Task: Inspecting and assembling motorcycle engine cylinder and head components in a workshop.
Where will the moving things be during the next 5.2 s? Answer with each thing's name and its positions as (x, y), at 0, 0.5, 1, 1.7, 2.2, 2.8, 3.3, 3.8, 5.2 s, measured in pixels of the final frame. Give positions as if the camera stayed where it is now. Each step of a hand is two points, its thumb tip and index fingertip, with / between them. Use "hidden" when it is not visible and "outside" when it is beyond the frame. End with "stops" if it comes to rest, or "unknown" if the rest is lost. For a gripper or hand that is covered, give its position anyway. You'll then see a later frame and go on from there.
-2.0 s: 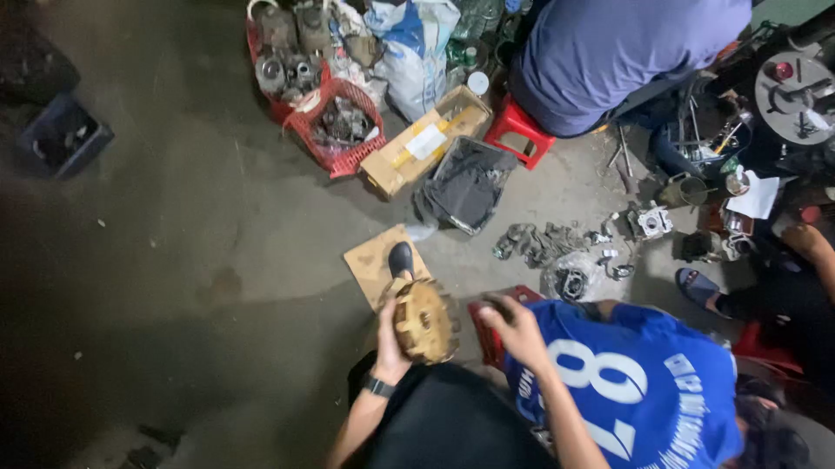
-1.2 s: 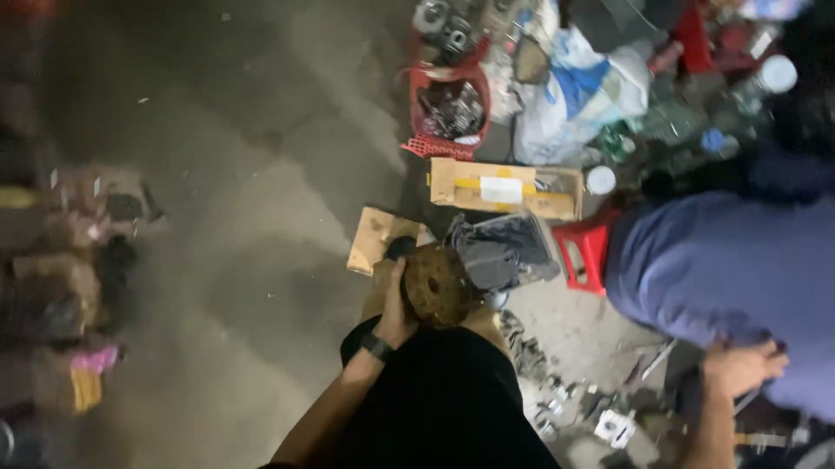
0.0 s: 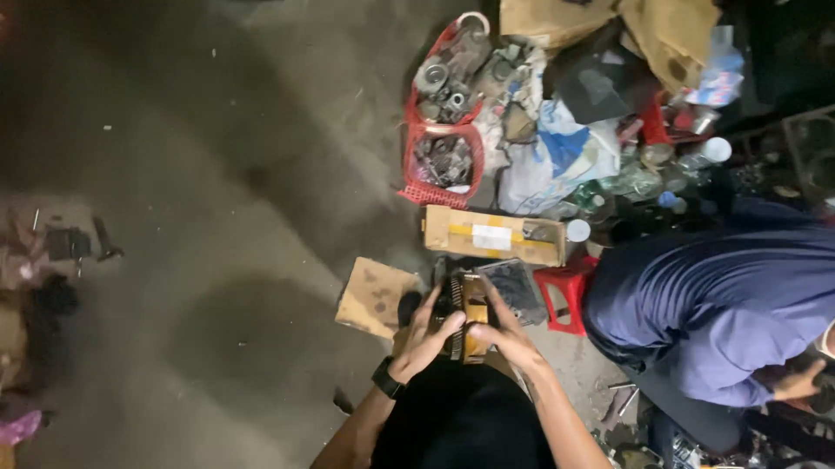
brass-colored clutch basket with gear: (463, 317) (403, 298) (419, 327) (505, 346) (477, 252) (479, 197) (516, 202) (510, 202) (677, 437)
left hand: (458, 316)/(439, 285) (402, 337)/(371, 274) (437, 381)/(376, 309) (465, 338)/(476, 322) (434, 240)/(464, 231) (443, 184)/(467, 195) (493, 180)/(514, 201) (491, 173)/(505, 198) outside/(755, 411)
right hand: (468, 336)/(479, 281) (435, 295)/(422, 271) (457, 326)/(428, 293) (536, 361)/(544, 316) (467, 298)/(508, 203) (462, 201)/(530, 161) (488, 206)/(569, 184) (504, 193)/(551, 182) (653, 458)/(626, 429)

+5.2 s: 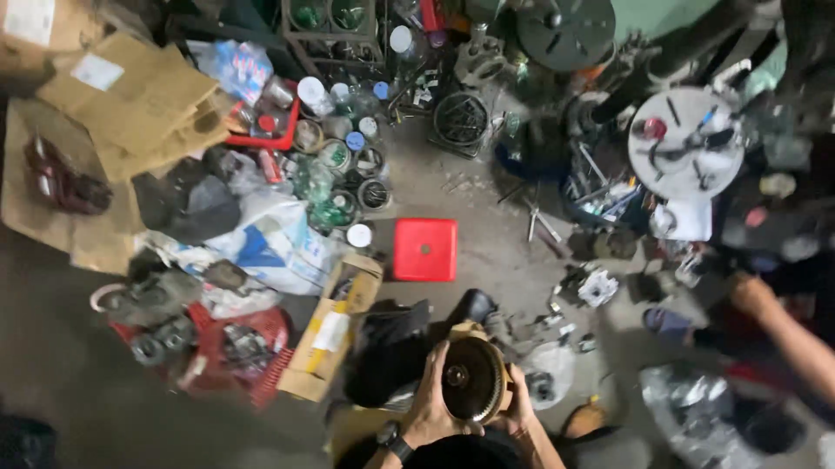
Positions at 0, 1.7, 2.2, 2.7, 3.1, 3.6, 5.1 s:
brass-colored clutch basket with gear: (474, 378) (471, 116) (457, 149) (444, 138) (448, 131) (529, 223) (499, 266)
left hand: (486, 431)/(440, 340) (445, 104)/(462, 103) (431, 128)/(453, 131) (425, 122)/(441, 124) (431, 123)/(448, 123) (467, 150)/(470, 138) (442, 112)/(443, 102)

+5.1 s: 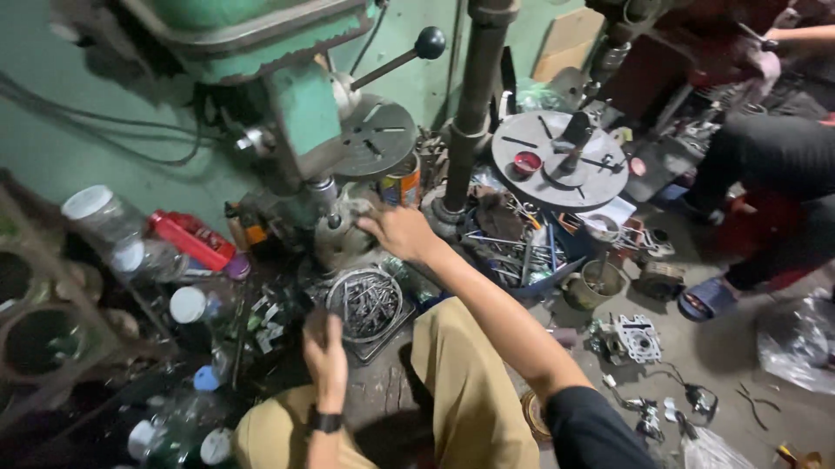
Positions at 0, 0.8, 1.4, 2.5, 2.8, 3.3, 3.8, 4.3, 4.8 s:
gray aluminum cylinder head: (344, 231) (362, 247) (357, 243) (353, 243) (353, 246) (351, 245) (349, 250) (381, 240) (375, 249)
small red cup: (524, 164) (440, 134) hidden (371, 153) stops
left hand: (336, 319)/(324, 308) (355, 292)/(334, 283) (247, 155)/(192, 131) (364, 175)/(364, 152) (371, 170)/(373, 156) (340, 176)/(332, 165) (314, 256)/(335, 249) (346, 244)/(363, 239) (339, 252)/(355, 247)
right hand: (367, 216)/(373, 213) (434, 148)/(453, 117) (358, 238)/(362, 203) (348, 243)/(344, 206) (348, 244)/(351, 210) (346, 242)/(344, 212) (344, 236)/(342, 217) (377, 230)/(374, 215) (377, 238)/(374, 219)

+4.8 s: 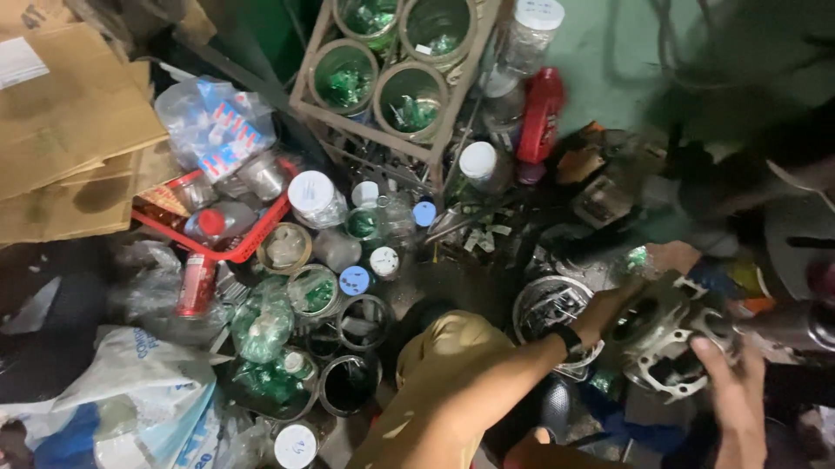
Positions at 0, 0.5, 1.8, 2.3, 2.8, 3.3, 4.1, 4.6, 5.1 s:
gray aluminum cylinder head: (671, 337) (654, 327) (653, 319) (643, 322) (643, 323) (637, 316) (705, 370) (711, 364) (703, 361)
left hand: (631, 282)/(643, 291) (619, 275)/(640, 290) (624, 264)/(648, 282) (613, 267)/(634, 284) (602, 266)/(620, 279) (598, 259)/(618, 269) outside (823, 308)/outside (808, 286)/outside
right hand: (697, 341)/(718, 318) (680, 333)/(704, 313) (679, 324)/(700, 307) (678, 326)/(707, 304) (673, 328)/(716, 296) (676, 324)/(713, 295) (707, 361)/(749, 319) (715, 365)/(757, 320) (707, 359)/(746, 312)

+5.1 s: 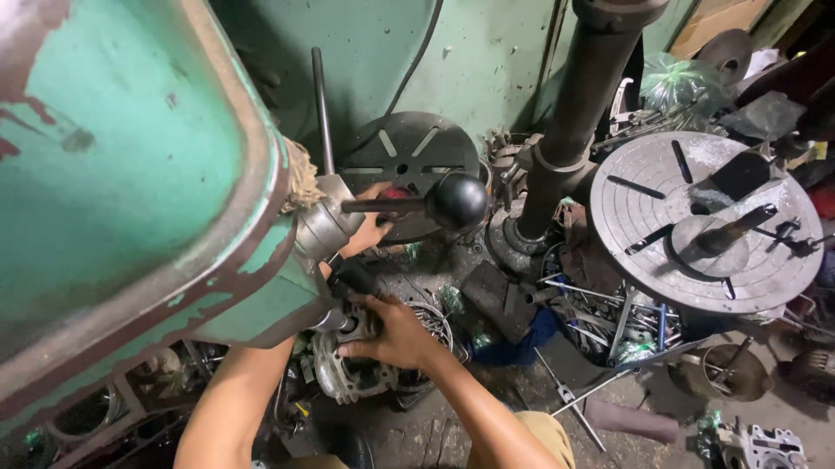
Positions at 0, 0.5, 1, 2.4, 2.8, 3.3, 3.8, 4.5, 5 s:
gray aluminum cylinder head: (352, 354) (351, 348) (352, 335) (355, 334) (357, 331) (355, 333) (354, 332) (353, 335) (353, 341)
left hand: (392, 224)/(389, 184) (394, 221)/(389, 183) (214, 321)/(269, 292) (325, 312)/(345, 300) (328, 312)/(347, 301) (323, 312)/(346, 298) (323, 311)/(343, 297) (323, 314)/(345, 300) (321, 318)/(340, 301)
right hand: (341, 358)/(350, 295) (341, 355)/(352, 293) (342, 343)/(363, 281) (331, 336)/(341, 292) (330, 337)/(343, 291) (332, 336)/(345, 289) (329, 335)/(337, 294) (329, 338)/(342, 292) (333, 340)/(351, 289)

